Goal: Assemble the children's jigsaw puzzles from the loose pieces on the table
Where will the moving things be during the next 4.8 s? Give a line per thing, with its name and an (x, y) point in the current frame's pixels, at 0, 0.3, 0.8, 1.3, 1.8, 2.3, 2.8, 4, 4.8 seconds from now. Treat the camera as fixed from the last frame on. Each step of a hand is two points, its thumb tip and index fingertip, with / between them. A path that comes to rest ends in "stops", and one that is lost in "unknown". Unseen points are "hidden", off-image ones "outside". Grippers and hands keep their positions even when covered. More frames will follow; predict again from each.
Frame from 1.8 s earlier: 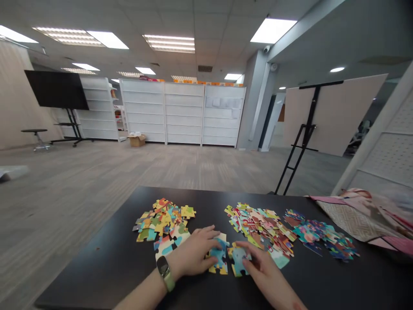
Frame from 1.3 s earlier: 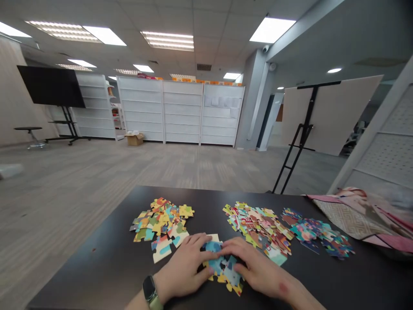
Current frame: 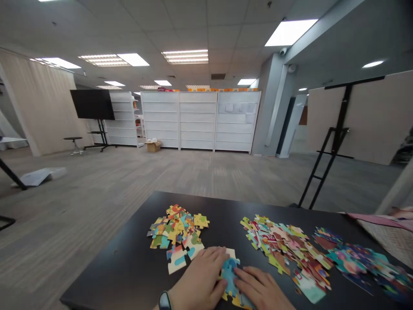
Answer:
cream, green and pink puzzle piece: (194, 249) (194, 249) (194, 249) (193, 247) (210, 247) (216, 255) (217, 256) (201, 245) (201, 245)
cream puzzle piece with blue cloud: (177, 260) (177, 260) (177, 260) (177, 260) (177, 260) (177, 260) (177, 260) (177, 260) (186, 299)
left hand: (223, 281)/(232, 260) (216, 280)/(231, 267) (221, 284)/(230, 250) (187, 262)/(204, 239) (207, 240)/(204, 236) (208, 250)/(207, 244) (217, 263)/(222, 254) (199, 224)/(206, 224) outside/(196, 298)

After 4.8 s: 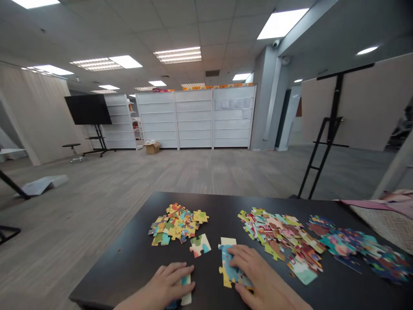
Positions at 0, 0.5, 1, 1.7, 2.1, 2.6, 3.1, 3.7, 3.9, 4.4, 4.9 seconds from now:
blue elephant puzzle section: (228, 260) (228, 260) (228, 260) (228, 260) (228, 260) (228, 260) (228, 260) (223, 243) (224, 243) (225, 240) (225, 240)
cream puzzle piece with blue cloud: (185, 288) (220, 252) (214, 244) (217, 247) (214, 244) (212, 233) stops
yellow puzzle piece with child's face: hidden hidden hidden hidden hidden (184, 224) (199, 248) (204, 253) (208, 244) (212, 252) (211, 255)
left hand: (179, 308)/(196, 287) (214, 260)/(226, 244) (223, 263)/(224, 234) (212, 251)/(222, 250) (221, 256)/(219, 248) (184, 230)/(190, 214) (197, 243)/(191, 240) (201, 246)/(195, 244) (206, 248)/(206, 238) (206, 257)/(215, 255) (215, 279)/(218, 254)
right hand: (241, 289)/(229, 270) (247, 293)/(231, 271) (247, 292)/(230, 270) (248, 289)/(229, 268) (242, 285)/(229, 265) (234, 263)/(224, 247) (234, 265)/(225, 248) (234, 261)/(224, 243) (238, 263)/(226, 251) (239, 264)/(226, 253) (235, 265)/(226, 252)

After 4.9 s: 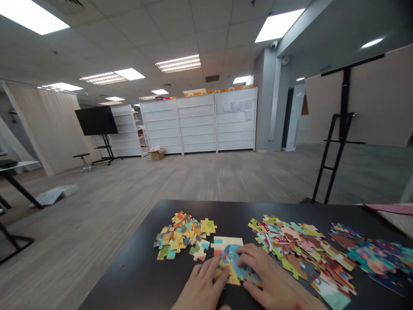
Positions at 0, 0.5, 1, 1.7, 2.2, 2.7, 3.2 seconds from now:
yellow-orange puzzle piece: hidden hidden hidden hidden hidden (189, 227) (194, 244)
left hand: (228, 302)/(230, 271) (220, 302)/(229, 272) outside/(234, 278) (224, 307)/(225, 274) (179, 248)/(183, 230) (192, 236)/(192, 220) (195, 241)/(200, 240)
right hand: (250, 286)/(238, 270) (250, 286)/(238, 271) (252, 287)/(239, 273) (240, 295)/(222, 267) (240, 286)/(226, 273) (244, 287)/(229, 278) (246, 286)/(230, 281)

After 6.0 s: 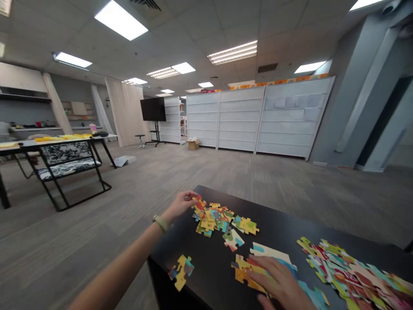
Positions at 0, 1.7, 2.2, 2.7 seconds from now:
yellow and teal puzzle piece: (181, 271) outside (264, 302) (264, 302)
red-orange lion puzzle piece: (199, 204) (186, 233) (187, 235) outside
left hand: (199, 199)/(199, 196) outside/(276, 309) (189, 237)/(189, 226) outside

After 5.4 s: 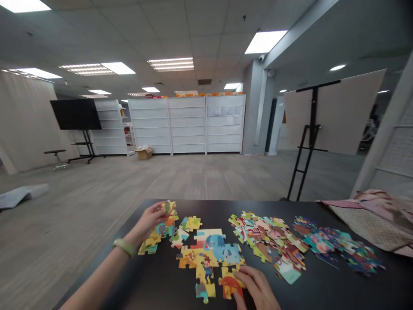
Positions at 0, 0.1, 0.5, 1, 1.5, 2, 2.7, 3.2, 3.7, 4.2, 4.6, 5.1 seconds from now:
yellow puzzle piece with green foliage: (169, 209) (201, 231) (245, 253) (228, 251) (227, 249) (217, 250) (199, 252) stops
yellow puzzle piece with green patch: (194, 223) (194, 223) (194, 223) (194, 223) (194, 223) (199, 220) (207, 216) (224, 227) (213, 214) stops
blue and green puzzle piece: hidden hidden hidden hidden hidden hidden (210, 223) (210, 223) (210, 223) (214, 225) (211, 224) (209, 244)
left hand: (174, 208)/(173, 206) (200, 230)/(198, 227) (222, 297)/(223, 259) (209, 287)/(214, 262) (210, 283)/(215, 261) (211, 279)/(213, 258) (209, 277)/(211, 259) (194, 257)/(199, 253) (186, 266)/(192, 260) (183, 269)/(190, 263) (182, 268)/(189, 265) (181, 266)/(189, 260)

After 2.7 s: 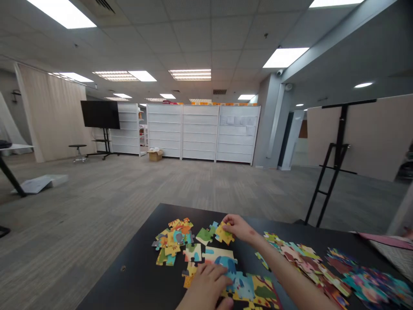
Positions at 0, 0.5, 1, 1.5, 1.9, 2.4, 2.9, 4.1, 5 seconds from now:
yellow puzzle piece with green patch: (225, 233) (244, 249) (232, 233) (236, 231) stops
blue and green puzzle piece: (214, 228) (214, 228) (214, 228) (234, 245) (234, 244) (234, 269) (231, 265) stops
green and cream puzzle piece: (205, 236) (205, 236) (205, 236) (205, 236) (205, 236) (205, 236) (205, 236) (254, 265) (243, 259)
left hand: (232, 309)/(234, 287) (216, 282)/(222, 278) (208, 292)/(215, 286) (205, 294)/(212, 289) (204, 293)/(212, 291) (203, 290)/(211, 285) (203, 291)/(211, 284) (208, 289)/(215, 288) (208, 284)/(213, 278)
right hand: (219, 231)/(219, 227) (237, 239)/(237, 234) (229, 241)/(229, 235) (238, 250)/(235, 240) (236, 240)/(235, 240) (229, 260)/(226, 256) (228, 263)/(223, 256) (252, 265)/(250, 258) (180, 229)/(181, 223)

